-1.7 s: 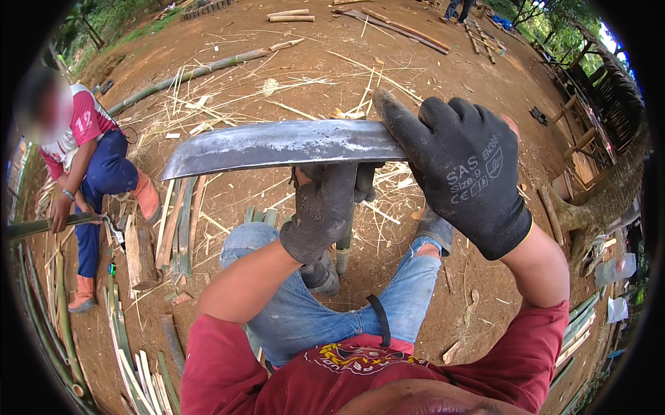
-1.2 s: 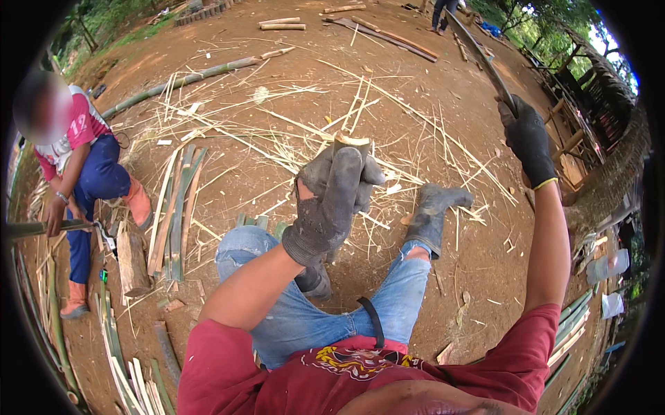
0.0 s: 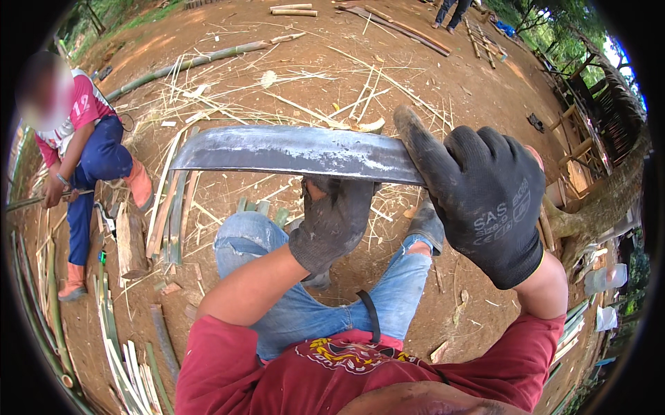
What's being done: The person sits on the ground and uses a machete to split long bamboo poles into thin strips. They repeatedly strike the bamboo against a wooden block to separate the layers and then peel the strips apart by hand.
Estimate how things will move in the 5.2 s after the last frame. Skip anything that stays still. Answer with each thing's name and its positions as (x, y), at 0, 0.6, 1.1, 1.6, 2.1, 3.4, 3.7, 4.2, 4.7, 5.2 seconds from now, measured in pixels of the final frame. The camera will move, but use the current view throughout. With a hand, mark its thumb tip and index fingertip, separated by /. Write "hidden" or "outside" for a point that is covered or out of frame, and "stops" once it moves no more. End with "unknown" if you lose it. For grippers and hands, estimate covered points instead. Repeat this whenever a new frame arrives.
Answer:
machete with wooden handle: (332, 154) (339, 151) (337, 147) (487, 45) (507, 78) (357, 136) (369, 139) (368, 164) (373, 167) (392, 174)
split green bamboo slat: (364, 129) (368, 117) (368, 114) (376, 159) (351, 147) (328, 128) (326, 143) (352, 148) (356, 143) (380, 152)
left hand: (347, 164)/(361, 143) (351, 155)/(363, 125) (343, 150)/(357, 128) (366, 151)/(383, 144) (366, 119)/(365, 82) (329, 69)/(327, 75) (320, 67)/(324, 72) (355, 117)/(352, 106) (353, 146)/(349, 150) (291, 126)/(289, 108)
right hand: (443, 177)/(407, 116) (451, 179)/(413, 116) (450, 171)/(413, 110) (507, 77)/(506, 64) (505, 104)/(505, 99) (321, 145)/(333, 140) (346, 141)/(348, 144) (346, 178)/(346, 180) (352, 179)/(352, 189) (370, 181)/(367, 186)

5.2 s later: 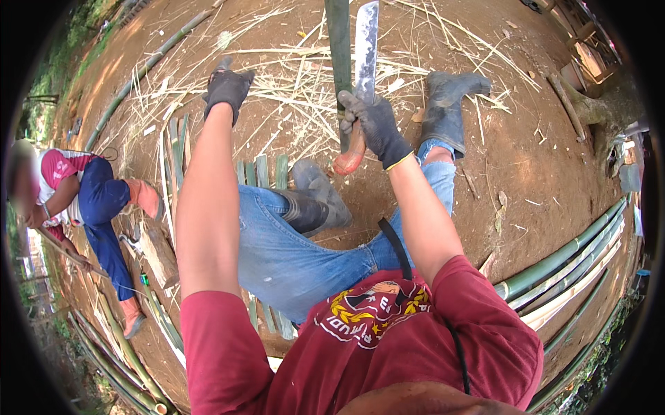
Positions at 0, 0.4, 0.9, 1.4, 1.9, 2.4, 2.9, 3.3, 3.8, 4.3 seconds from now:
machete with wooden handle: (365, 81) (345, 79) (394, 98) (376, 89) (374, 93) (370, 99) (373, 77) outside outside hidden
split green bamboo slat: (341, 62) (308, 45) (291, 91) (262, 119) (261, 121) (218, 67) (212, 60) (244, 21) (250, 26) (269, 20)
left hand: (240, 78)/(231, 62) (311, 34)/(313, 32) (198, 12)/(227, 0) (152, 25)/outside (151, 26)/outside (167, 22)/outside (163, 24)/outside (215, 13)/outside (233, 16)/outside (251, 19)/(292, 1)
right hand: (341, 98)/(342, 105) (334, 99)/(328, 104) (383, 108)/(368, 110) (368, 106)/(350, 108) (367, 110)/(350, 112) (364, 114)/(348, 118) (352, 100)/(343, 99) outside outside unknown

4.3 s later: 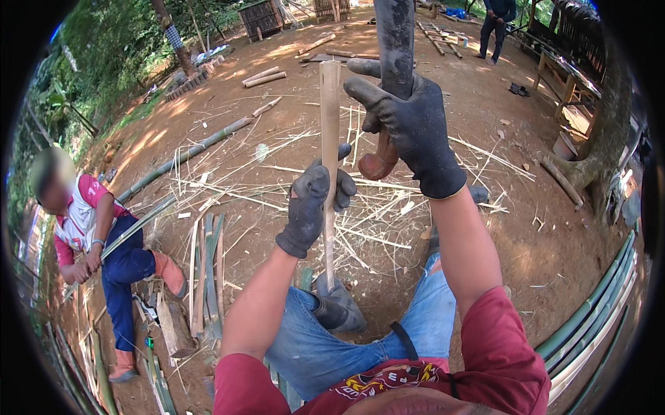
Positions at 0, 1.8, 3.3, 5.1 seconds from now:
machete with wooden handle: (396, 57) (397, 274) (391, 273) (410, 271)
split green bamboo slat: (329, 166) (182, 329) (215, 249) (321, 261)
left hand: (323, 168)/(341, 150) (152, 193)/(143, 183) (223, 316)/(227, 315) (274, 269)/(263, 254)
right hand: (355, 81)/(358, 73) (391, 277)/(386, 280) (385, 286)/(384, 290) (406, 284)/(409, 265)

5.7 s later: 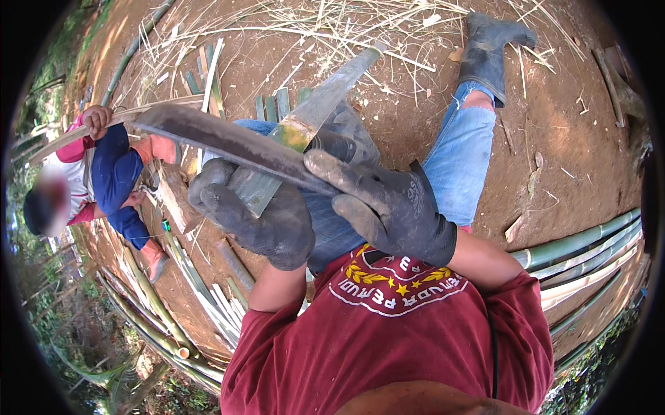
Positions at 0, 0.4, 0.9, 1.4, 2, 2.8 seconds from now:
machete with wooden handle: (265, 156) (278, 136) (261, 137) (266, 141) (265, 143) (244, 140)
split green bamboo slat: (312, 112) (308, 116) (301, 110) (307, 108) (299, 116) (292, 110)
left hand: (206, 193)/(218, 170) (217, 208)/(195, 166) (216, 197)/(185, 155) (193, 205)/(193, 174) (197, 216)/(207, 170) (176, 197)/(174, 152)
right hand: (345, 196)/(326, 152) (336, 196)/(320, 155) (317, 209)/(300, 166) (329, 210)/(319, 161) (329, 202)/(312, 158) (309, 210)/(301, 143)

